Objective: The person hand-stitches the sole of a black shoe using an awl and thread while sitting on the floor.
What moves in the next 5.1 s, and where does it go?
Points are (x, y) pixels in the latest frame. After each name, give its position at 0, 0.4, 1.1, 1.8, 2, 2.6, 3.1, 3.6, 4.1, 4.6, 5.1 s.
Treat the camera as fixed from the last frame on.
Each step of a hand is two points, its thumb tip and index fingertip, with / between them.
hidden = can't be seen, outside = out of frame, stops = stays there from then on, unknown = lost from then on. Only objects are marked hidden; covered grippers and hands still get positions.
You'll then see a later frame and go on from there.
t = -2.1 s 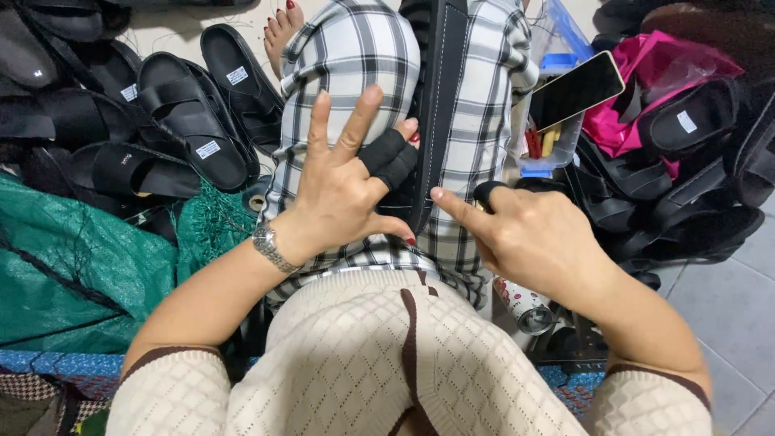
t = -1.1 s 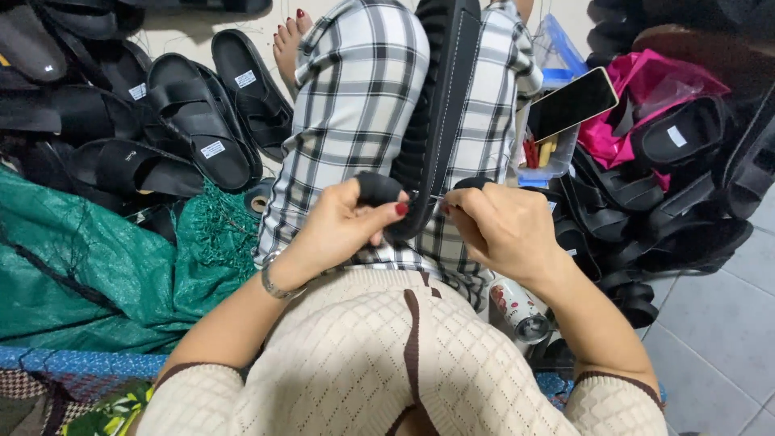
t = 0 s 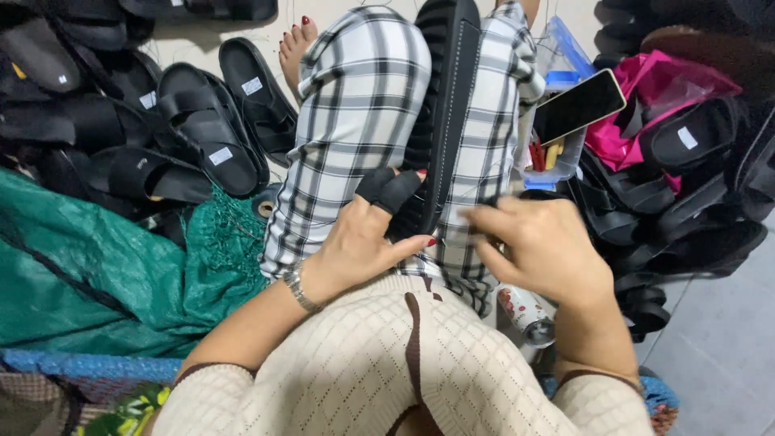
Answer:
wooden-handled awl: (484, 237) (501, 220) (533, 188) (502, 199) (494, 202) (471, 210) (451, 199) hidden hidden hidden (521, 256)
thin white thread: (410, 204) (415, 199) (437, 203) (405, 208) (407, 208) (407, 208) (414, 209) (418, 210) (415, 211) (411, 205) (399, 199)
left hand: (431, 238)/(422, 174) (300, 176)/(286, 185) (423, 230)/(406, 230) (299, 165)/(280, 134) (406, 240)/(412, 144) (426, 238)/(423, 151) (400, 222)/(382, 217) (403, 240)/(410, 221) (400, 229)/(394, 219) (406, 224)/(403, 204) (394, 233)/(365, 160)
right hand: (480, 237)/(469, 219) (617, 174)/(614, 169) (507, 199)/(499, 208) (475, 226)/(452, 195) (476, 221)/(446, 193) (473, 227)/(440, 193) (459, 208)/(463, 197) (453, 204)/(449, 194) (456, 207)/(450, 193) (450, 208)/(438, 192) (482, 260)/(490, 210)

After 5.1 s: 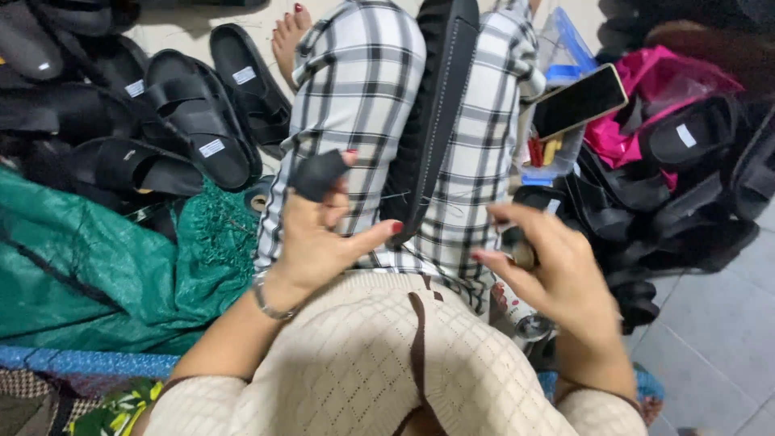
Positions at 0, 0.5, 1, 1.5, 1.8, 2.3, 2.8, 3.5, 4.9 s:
black sandal with white stitching: (437, 116) (442, 117) (430, 117) (430, 117) (430, 117) (432, 114) (427, 145) (433, 140) (433, 134)
wooden-handled awl: (522, 254) (485, 240) (732, 187) (535, 187) (519, 154) (428, 199) (446, 209) (470, 222) hidden
thin white thread: (397, 195) (426, 199) (404, 187) (428, 198) (425, 197) (413, 208) (403, 218) (405, 223) (395, 218)
left hand: (392, 230)/(363, 155) (417, 230)/(407, 166) (243, 151)/(219, 159) (404, 227)/(403, 200) (401, 236)/(368, 247) (411, 234)/(399, 186) (336, 241)/(336, 217) (394, 252)/(414, 143) (378, 227)/(359, 223)
right hand: (482, 258)/(490, 207) (480, 238)/(464, 223) (711, 148)/(741, 133) (510, 193)/(500, 206) (494, 136)/(496, 149) (410, 187)/(453, 110) (495, 214)/(503, 162) (465, 236)/(434, 208) (447, 224)/(439, 200)

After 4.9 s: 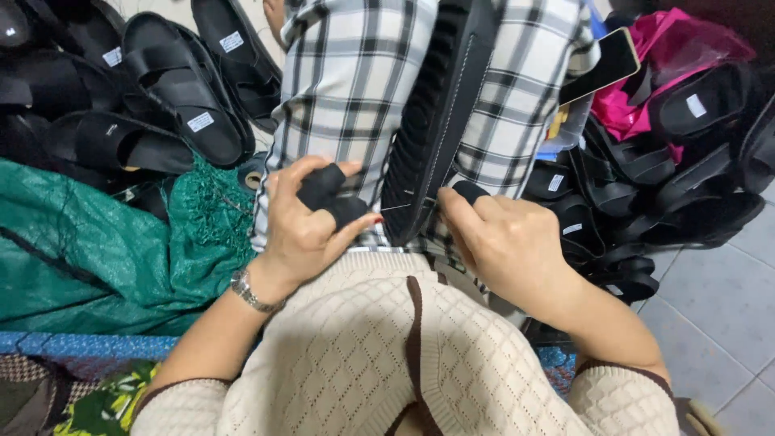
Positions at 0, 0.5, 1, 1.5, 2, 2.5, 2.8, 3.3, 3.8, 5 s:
wooden-handled awl: hidden hidden hidden hidden hidden hidden (482, 222) (475, 187) hidden hidden
thin white thread: (397, 207) (408, 203) (405, 199) (401, 195) (398, 191) (420, 204) (410, 201) (434, 198) (411, 189) (406, 190)
left hand: (378, 217)/(357, 212) (413, 234)/(405, 211) (396, 218)/(397, 200) (403, 220)/(400, 203) (386, 205)/(387, 188) (410, 239)/(394, 193) (408, 249)/(381, 164) (429, 234)/(411, 158) (309, 167)/(286, 168) (237, 184)/(230, 187)
right hand: (453, 215)/(444, 189) (452, 206)/(437, 190) (454, 210)/(432, 191) (453, 208)/(431, 191) (451, 207)/(430, 191) (529, 265)/(491, 210) (446, 225)/(453, 198) (465, 190)/(465, 181) (562, 180)/(564, 184) (546, 157)/(557, 115)

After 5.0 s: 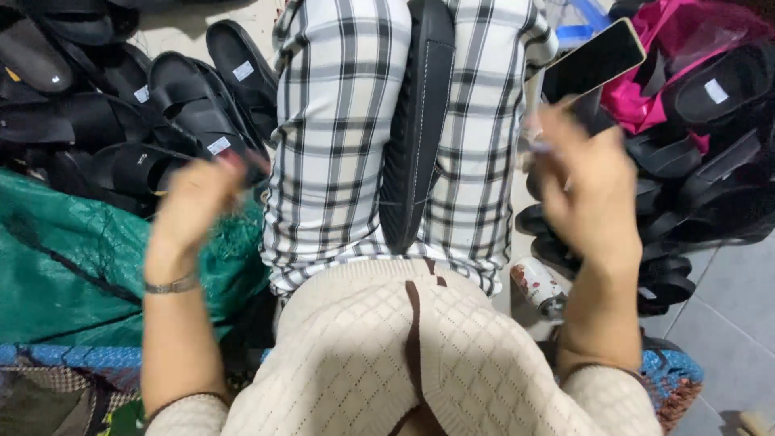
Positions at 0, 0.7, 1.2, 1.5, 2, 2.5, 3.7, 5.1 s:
wooden-handled awl: hidden (467, 200) (444, 200) (430, 199) (422, 200) (422, 197) (432, 221) (530, 150)
left hand: (246, 205)/(240, 208) (403, 243)/(406, 133) (407, 238)/(413, 142) (410, 235)/(403, 134) (392, 229)/(375, 192) (400, 226)/(395, 203) (387, 220)/(385, 195) (313, 255)/(288, 268)
right hand: (531, 163)/(533, 122) (463, 217)/(427, 192) (462, 225)/(426, 193) (448, 206)/(442, 182) (451, 208)/(435, 185) (447, 206)/(433, 193) (447, 198)/(461, 206) (499, 149)/(493, 134)

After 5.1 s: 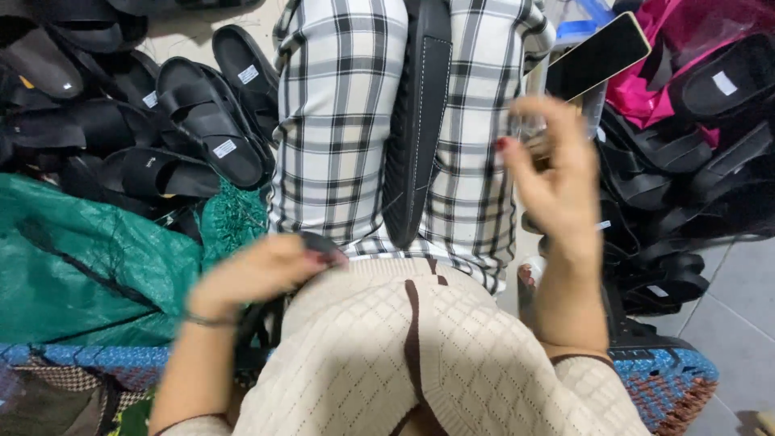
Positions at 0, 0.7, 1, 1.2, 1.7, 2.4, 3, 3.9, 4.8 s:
wooden-handled awl: (533, 143) (473, 184) (471, 182) (459, 191) (428, 180) (418, 184) (410, 187) (473, 193) (484, 216)
thin white thread: (400, 196) (395, 195) (395, 195) (395, 195) (389, 200) (396, 198) (390, 186) (400, 191) (417, 192)
left hand: (313, 252)/(288, 265) (395, 231)/(406, 121) (404, 228)/(408, 125) (412, 230)/(412, 129) (373, 218)/(360, 215) (386, 214)/(386, 199) (374, 197)/(375, 193) (390, 212)/(393, 203) (411, 220)/(390, 160)
right hand: (500, 142)/(494, 126) (465, 196)/(433, 174) (470, 201)/(432, 173) (466, 211)/(427, 176) (441, 188)/(445, 176) (448, 187)/(412, 166) (442, 194)/(426, 180) (529, 157)/(543, 132) (444, 223)/(444, 224)

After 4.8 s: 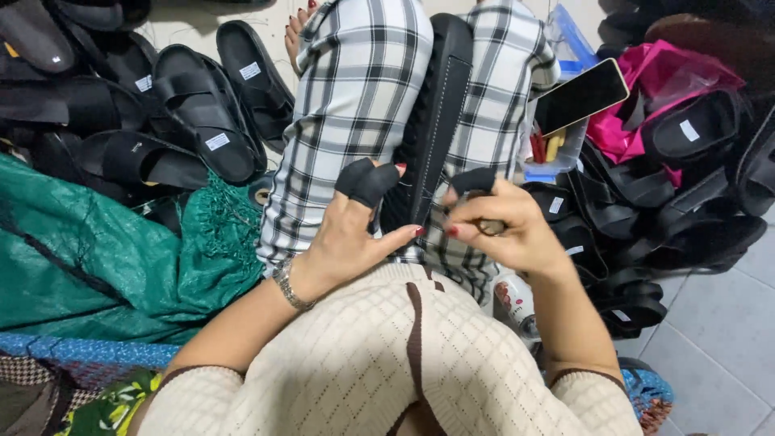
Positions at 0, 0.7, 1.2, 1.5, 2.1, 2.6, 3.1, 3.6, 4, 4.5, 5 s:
black sandal with white stitching: (435, 131) (430, 136) (430, 136) (430, 136) (430, 133) (422, 143) (421, 163) (433, 160) (433, 159) (437, 154) (428, 151)
wooden-handled awl: (489, 225) (704, 201) (518, 187) (500, 175) (440, 180) (439, 183) (457, 198) (476, 214) (475, 211) (453, 207) (431, 203)
thin white thread: (426, 199) (410, 184) (430, 195) (429, 195) hidden hidden (408, 218) (400, 218) (400, 218) (403, 211) (405, 202)
left hand: (417, 226)/(403, 166) (264, 165)/(249, 158) (416, 220)/(400, 209) (401, 241)/(365, 249) (406, 241)/(388, 201) (411, 253)/(391, 219) (216, 163)/(178, 139) (390, 253)/(415, 145) (396, 253)/(418, 144) (416, 251)/(423, 144) (378, 235)/(389, 220)
right hand: (451, 230)/(450, 230) (671, 175)/(690, 135) (492, 189)/(482, 203) (466, 158)/(465, 171) (405, 172)/(439, 157) (405, 183)/(436, 165) (590, 196)/(598, 168) (468, 234)/(439, 207) (471, 228)/(437, 201) (461, 241)/(430, 203) (448, 214)/(451, 211)

